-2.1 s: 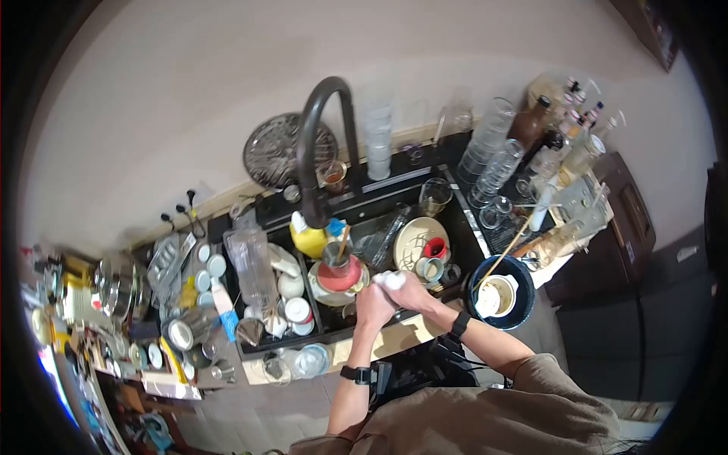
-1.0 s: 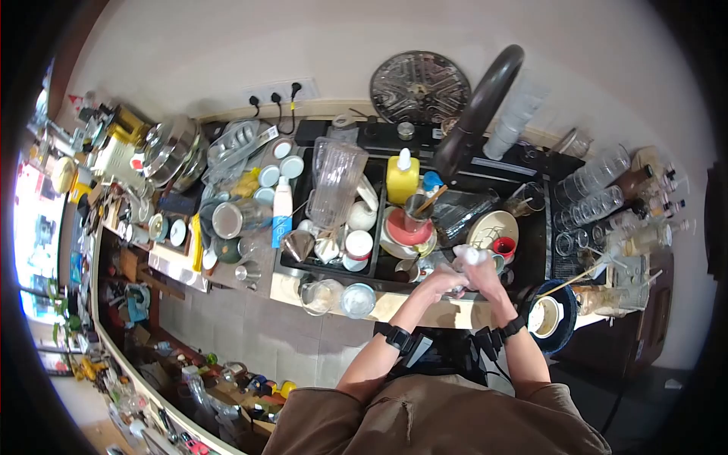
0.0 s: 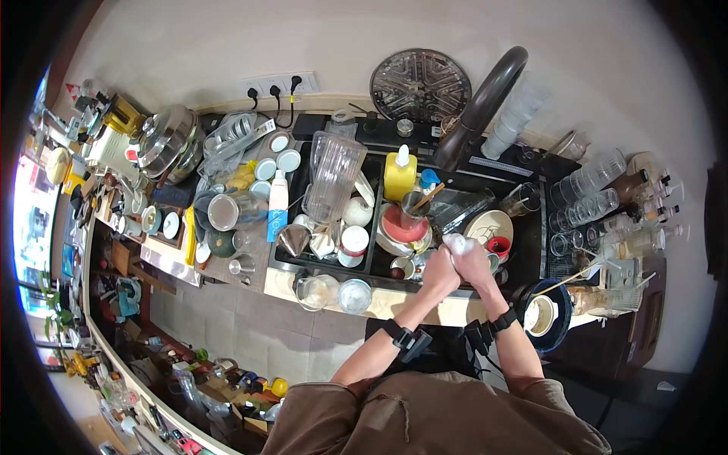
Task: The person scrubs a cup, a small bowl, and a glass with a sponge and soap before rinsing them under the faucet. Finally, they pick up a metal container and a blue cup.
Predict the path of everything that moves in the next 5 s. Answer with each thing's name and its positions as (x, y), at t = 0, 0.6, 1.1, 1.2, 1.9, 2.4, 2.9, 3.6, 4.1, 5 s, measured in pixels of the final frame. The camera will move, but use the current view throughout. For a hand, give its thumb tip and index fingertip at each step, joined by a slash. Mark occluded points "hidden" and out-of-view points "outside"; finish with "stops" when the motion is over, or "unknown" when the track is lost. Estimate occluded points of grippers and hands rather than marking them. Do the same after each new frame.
soapy sponge: (457, 245) (458, 246) (460, 248) (459, 248) (457, 254) (457, 256) (487, 258) (505, 248) (475, 264) (460, 262)
clear drinking glass: (449, 267) (449, 267) (451, 274) (451, 272) (446, 274) (447, 275) (464, 270) (453, 266) (455, 267) (409, 281)
left hand: (461, 269)/(451, 259) (463, 270)/(453, 259) (465, 273)/(462, 268) (464, 271)/(453, 256) (462, 276)/(450, 262) (456, 275)/(445, 261) (468, 286)/(464, 260) (468, 278)/(460, 253) (467, 272)/(459, 247) (426, 289)/(405, 263)
right hand: (447, 246)/(447, 242) (448, 247)/(452, 245) (452, 251)/(455, 252) (454, 248)/(460, 250) (447, 256)/(450, 254) (451, 253)/(449, 253) (478, 252)/(475, 256) (519, 236)/(513, 242) (469, 273)/(468, 261) (471, 255)/(464, 257)

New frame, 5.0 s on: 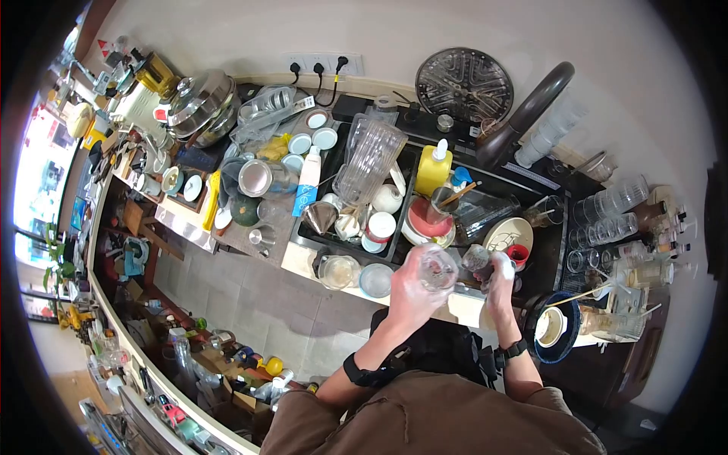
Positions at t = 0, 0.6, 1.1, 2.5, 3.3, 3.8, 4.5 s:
soapy sponge: (483, 262) (473, 269) (472, 271) (487, 290) (500, 290) (487, 295) (492, 291)
clear drinking glass: (437, 271) (304, 265) (286, 258) (324, 253) stops
left hand: (455, 280)/(439, 251) (333, 264)/(305, 243) (299, 258)/(281, 245) (463, 273)/(464, 260) (511, 270)/(513, 259) (502, 267)/(501, 256) (512, 260)/(514, 258)
right hand: (495, 256)/(488, 257) (477, 262)/(474, 268) (470, 265)/(468, 270) (477, 288)/(480, 283) (490, 294)/(499, 284) (479, 296)/(487, 288) (483, 294)/(492, 286)

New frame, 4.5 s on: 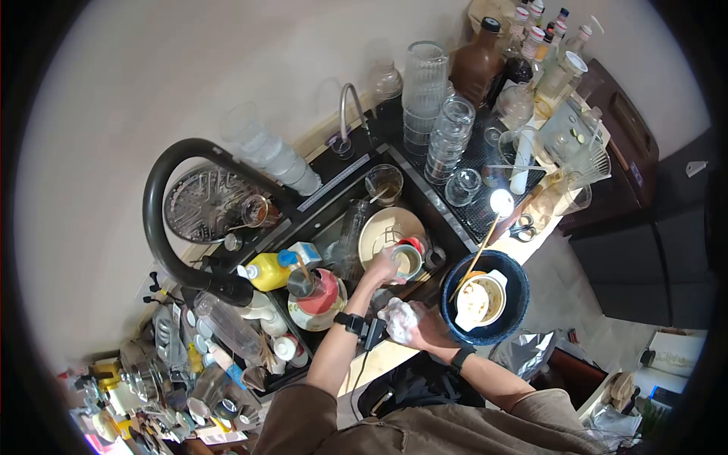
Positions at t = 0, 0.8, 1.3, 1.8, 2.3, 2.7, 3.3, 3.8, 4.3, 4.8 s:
light blue cup: (405, 262) (367, 299) stops
red and white cup: (414, 243) (414, 243) (414, 243) (410, 248) (409, 249) (417, 253) (390, 251) (393, 269) (377, 275) (356, 285)
left hand: (398, 262)/(402, 254) (356, 305)/(355, 289) (360, 301)/(359, 295) (411, 256)/(403, 258) (435, 247)/(429, 247) (422, 234)/(425, 246) (391, 240)/(394, 249) (407, 277)/(404, 280) (362, 265)/(368, 265) (333, 278)/(340, 278)

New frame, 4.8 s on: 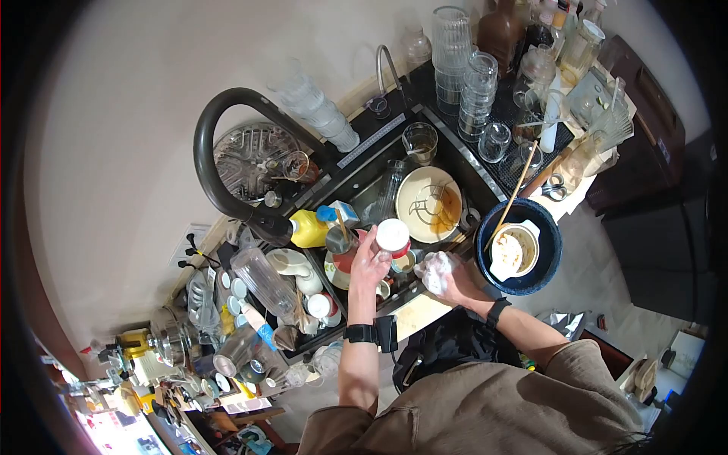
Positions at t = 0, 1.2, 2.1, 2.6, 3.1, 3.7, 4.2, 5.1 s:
soapy sponge: (435, 272) (397, 281) (404, 261) (394, 269) (392, 281) (395, 267) (390, 266) (391, 274)
red and white cup: (392, 239) (378, 266) (382, 279) (375, 282) (382, 274) (384, 289) (400, 286) (399, 291)
left hand: (370, 227)/(378, 228) (376, 251)/(380, 248) (378, 262)/(376, 260) (366, 262)/(369, 260) (366, 260)/(377, 258) (393, 289)/(398, 279) (414, 287)/(407, 277) (411, 289)/(415, 277)
right hand: (427, 278)/(426, 267) (381, 287)/(387, 281) (393, 254)/(386, 264) (374, 270)/(384, 267) (378, 281)/(385, 279) (378, 277)/(383, 273) (381, 276)/(387, 272) (374, 285)/(386, 283)

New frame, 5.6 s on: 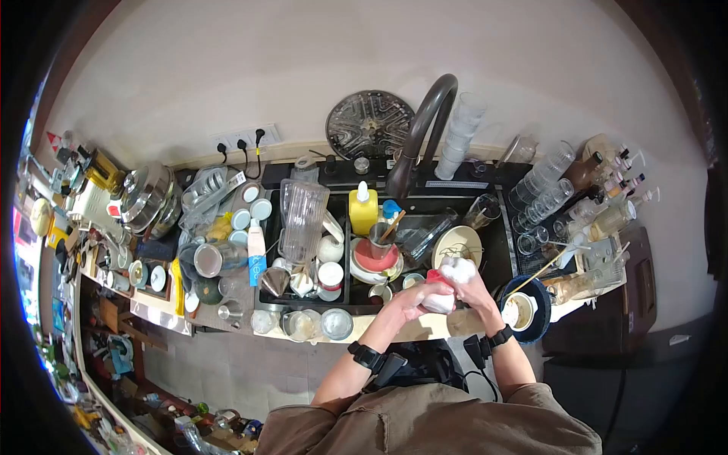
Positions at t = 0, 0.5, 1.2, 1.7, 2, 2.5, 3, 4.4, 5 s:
soapy sponge: (457, 271) (458, 274) (464, 266) (469, 279) (475, 272) (461, 275) (452, 288) (455, 270) (452, 270)
red and white cup: (439, 292) (444, 291) (442, 283) (448, 263) (454, 271) (438, 284) (444, 274) (438, 289) (436, 290)
left hand: (449, 290)/(453, 289) (458, 297)/(451, 287) (455, 289)/(436, 271) (440, 257)/(432, 255) (450, 257)/(453, 269) (429, 266)/(440, 265) (441, 261)/(442, 270) (448, 295)/(447, 281) (445, 291)/(447, 286)
right hand: (440, 271)/(442, 277) (447, 274)/(446, 274) (451, 264)/(452, 262) (461, 269)/(462, 262) (468, 259)/(468, 261) (447, 278)/(455, 263) (460, 259)/(444, 262) (435, 270)/(440, 277) (435, 267)/(439, 274)

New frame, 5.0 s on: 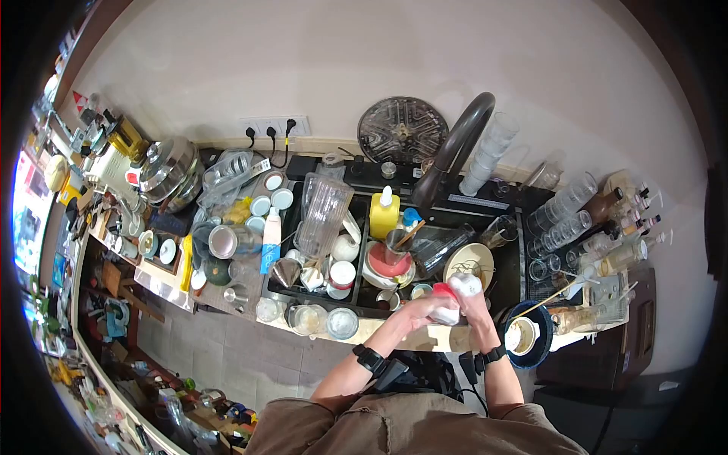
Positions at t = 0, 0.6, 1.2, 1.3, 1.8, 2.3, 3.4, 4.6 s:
soapy sponge: (464, 286) (459, 287) (454, 288) (446, 289) (449, 288) (455, 280) (457, 284) (436, 290)
red and white cup: (445, 304) (441, 303) (438, 304) (435, 302) (437, 303) (439, 302) (439, 304) (423, 276)
left hand: (455, 306)/(456, 301) (449, 311)/(450, 302) (448, 311)/(447, 307) (448, 313)/(435, 303) (451, 312)/(444, 302) (448, 302)/(452, 299) (443, 299)/(452, 299) (422, 270)/(411, 266)
right hand: (448, 281)/(450, 288) (441, 284)/(445, 293) (434, 288)/(439, 293) (429, 289)/(438, 296) (432, 288)/(437, 294) (439, 282)/(440, 282) (443, 284)/(442, 279) (420, 300)/(439, 264)

